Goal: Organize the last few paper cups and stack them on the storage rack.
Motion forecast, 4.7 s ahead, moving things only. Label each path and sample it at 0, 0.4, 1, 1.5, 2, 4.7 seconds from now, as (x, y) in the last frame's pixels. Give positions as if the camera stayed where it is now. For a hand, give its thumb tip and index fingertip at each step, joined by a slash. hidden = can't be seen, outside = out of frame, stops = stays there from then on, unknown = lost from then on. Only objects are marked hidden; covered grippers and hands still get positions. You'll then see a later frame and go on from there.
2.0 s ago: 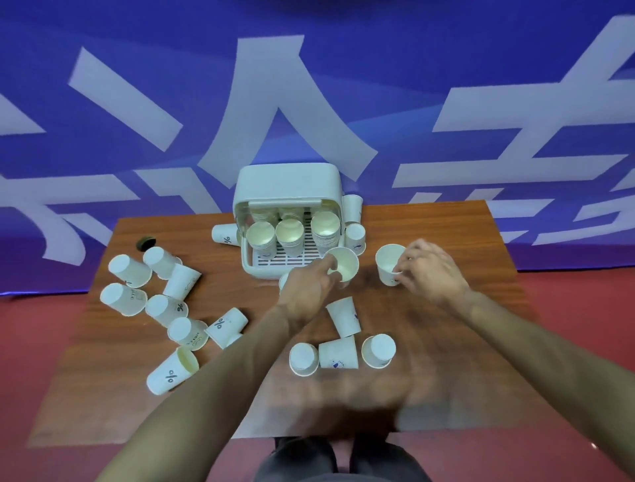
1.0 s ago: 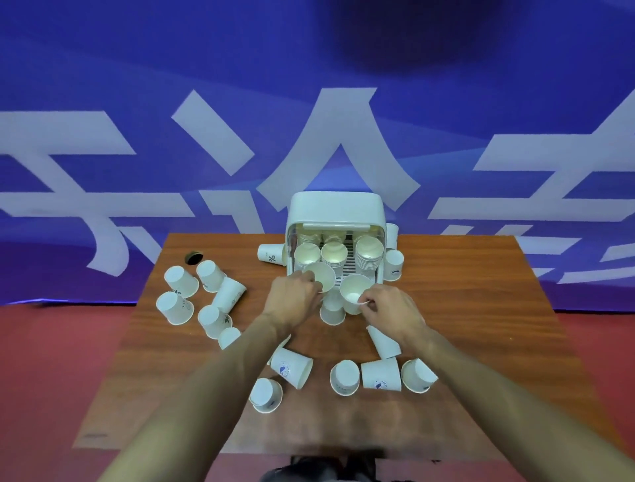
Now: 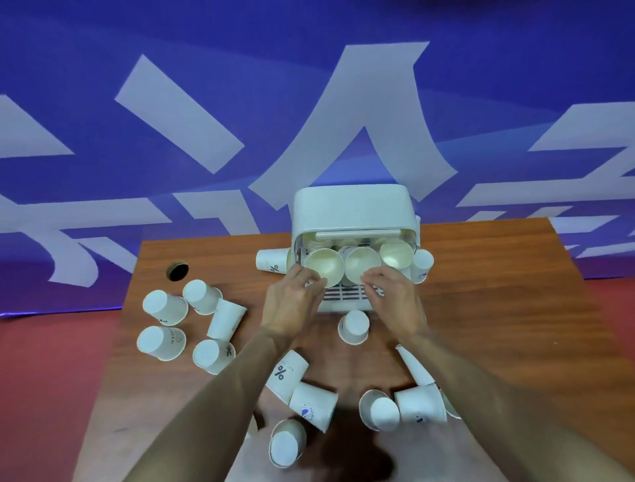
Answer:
white paper cup: (362, 265) (356, 265) (354, 263) (352, 270) (348, 262) (350, 260)
white paper cup: (415, 366) (415, 366) (415, 366) hidden hidden (424, 346)
white paper cup with % logo: (450, 405) hidden hidden hidden hidden (465, 415)
left hand: (322, 286)/(321, 288) (316, 283)/(318, 281) (320, 280)/(315, 286) (320, 286)/(316, 294) (317, 288)/(318, 286) (433, 358)/(424, 349)
right hand: (370, 288)/(364, 282) (366, 287)/(358, 280) (352, 282)/(355, 280) (346, 284)/(347, 284) (350, 278)/(347, 275) (468, 393)/(469, 389)

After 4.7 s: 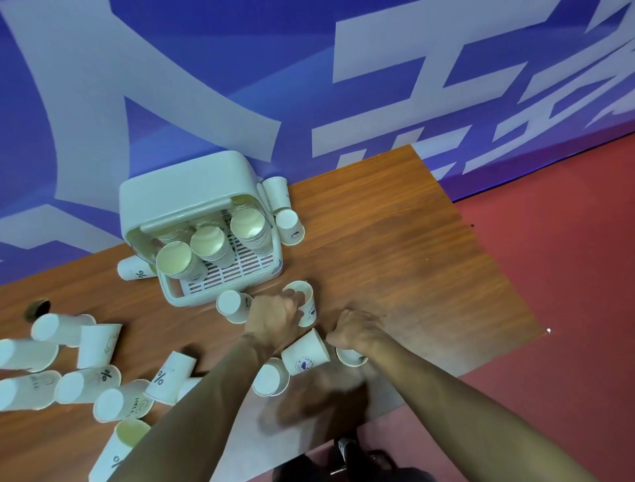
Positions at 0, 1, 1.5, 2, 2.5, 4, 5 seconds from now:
white paper cup: (302, 302) (286, 293) (244, 279) (159, 298) (116, 289) (169, 259) (180, 259)
white paper cup with % logo: (351, 352) (316, 315) (303, 276) (244, 277) (218, 252) (217, 241) (221, 245)
left hand: (301, 312)/(293, 307) (294, 311)/(287, 315) (248, 302)/(241, 307) (165, 326)/(150, 336) (115, 319)/(97, 331) (158, 290)/(152, 296) (170, 289)/(162, 294)
right hand: (331, 334)/(339, 329) (323, 294)/(325, 298) (297, 293)/(293, 281) (240, 306)/(239, 300) (211, 282)/(203, 278) (214, 263)/(208, 261) (207, 258)/(217, 264)

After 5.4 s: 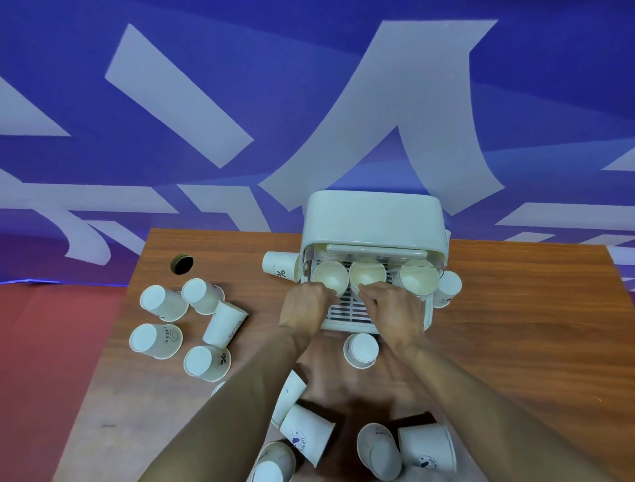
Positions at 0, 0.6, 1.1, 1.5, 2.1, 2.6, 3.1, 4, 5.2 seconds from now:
white paper cup with gray print: (155, 340) (155, 340) (155, 340) (155, 340) (164, 338) (166, 331) (173, 343) (179, 334) (291, 293)
white paper cup with small print: (225, 324) (225, 324) (225, 324) (225, 324) (218, 324) (228, 322) (227, 315) (253, 315) (353, 295)
left hand: (334, 293)/(327, 303) (320, 305)/(325, 291) (180, 354)/(183, 344) (120, 365)/(115, 344) (148, 349)/(145, 321) (141, 355)/(143, 330) (164, 347)/(155, 312) (162, 378)/(152, 376) (273, 345)/(267, 344)
right hand: (366, 290)/(369, 304) (368, 301)/(366, 292) (285, 335)/(274, 319) (221, 337)/(218, 314) (200, 331)/(206, 291) (212, 319)/(225, 298) (213, 314)/(213, 299) (249, 330)/(245, 327) (358, 324)/(355, 322)

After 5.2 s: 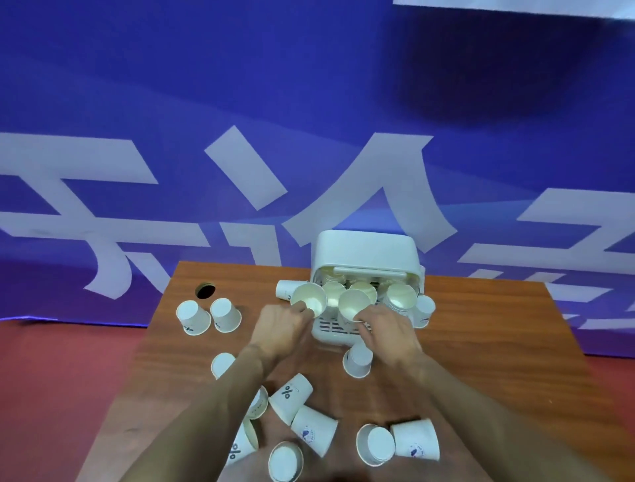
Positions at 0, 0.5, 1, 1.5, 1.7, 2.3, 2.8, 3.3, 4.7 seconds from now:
white paper cup with gray print: (309, 300) (338, 301) (342, 298) (334, 295) stops
white paper cup with small print: (353, 307) (381, 306) (385, 303) (383, 302) (381, 299) (370, 301) (369, 295) (362, 297) (360, 298)
left hand: (296, 337)/(294, 333) (332, 327)/(327, 333) (335, 322)/(334, 326) (326, 315)/(332, 315) (324, 311)/(330, 312) (332, 310)/(329, 314) (335, 308)/(327, 313) (336, 307)/(327, 310) (323, 309)/(322, 310)
right hand: (359, 322)/(357, 322) (390, 323)/(383, 322) (394, 328)/(388, 323) (389, 319)/(382, 317) (390, 314)/(381, 314) (378, 313)/(371, 314) (369, 311)/(364, 307) (361, 310)/(358, 309) (364, 313)/(359, 315)

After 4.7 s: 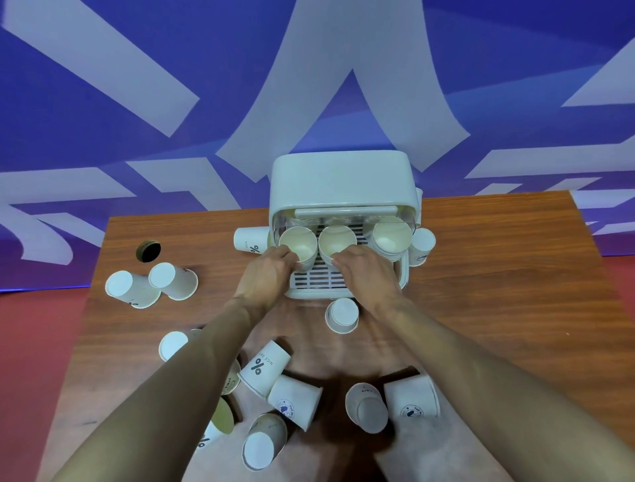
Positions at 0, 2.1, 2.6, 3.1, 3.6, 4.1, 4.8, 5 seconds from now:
white paper cup with blue logo: (421, 245) hidden hidden (447, 305) (433, 299) (420, 291) (286, 257) (284, 256)
white paper cup with blue logo: (412, 398) (414, 399) (470, 344) (491, 332) (490, 327) (456, 305) (344, 250) (343, 252)
right hand: (344, 263)/(339, 264) (432, 407)/(440, 407) (485, 355)/(499, 362) (499, 355)/(489, 344) (498, 348)/(487, 338) (468, 325)/(463, 318) (360, 273)/(356, 269) (357, 273)/(352, 270)

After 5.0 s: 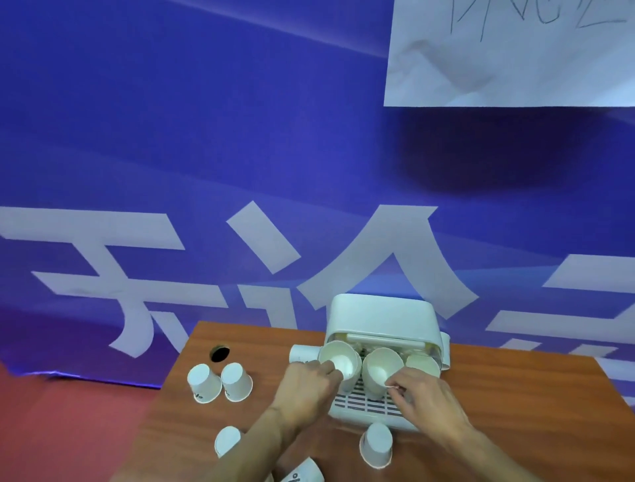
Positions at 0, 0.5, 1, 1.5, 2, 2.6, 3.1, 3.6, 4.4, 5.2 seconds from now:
left hand: (322, 402)/(322, 398) (329, 392)/(329, 397) (318, 411)/(328, 404) (321, 409)/(333, 401) (345, 381)/(343, 382) (336, 382)/(335, 385) (342, 381)/(342, 368) (266, 399)/(258, 406) (198, 464)/(211, 447) (232, 455)/(232, 430)
right hand: (393, 391)/(389, 388) (396, 401)/(390, 396) (389, 400)/(383, 395) (382, 390)/(381, 389) (379, 383)/(379, 381) (376, 378)/(382, 391) (384, 385)/(381, 372) (384, 447)/(369, 439) outside/(265, 470) (237, 478)/(259, 455)

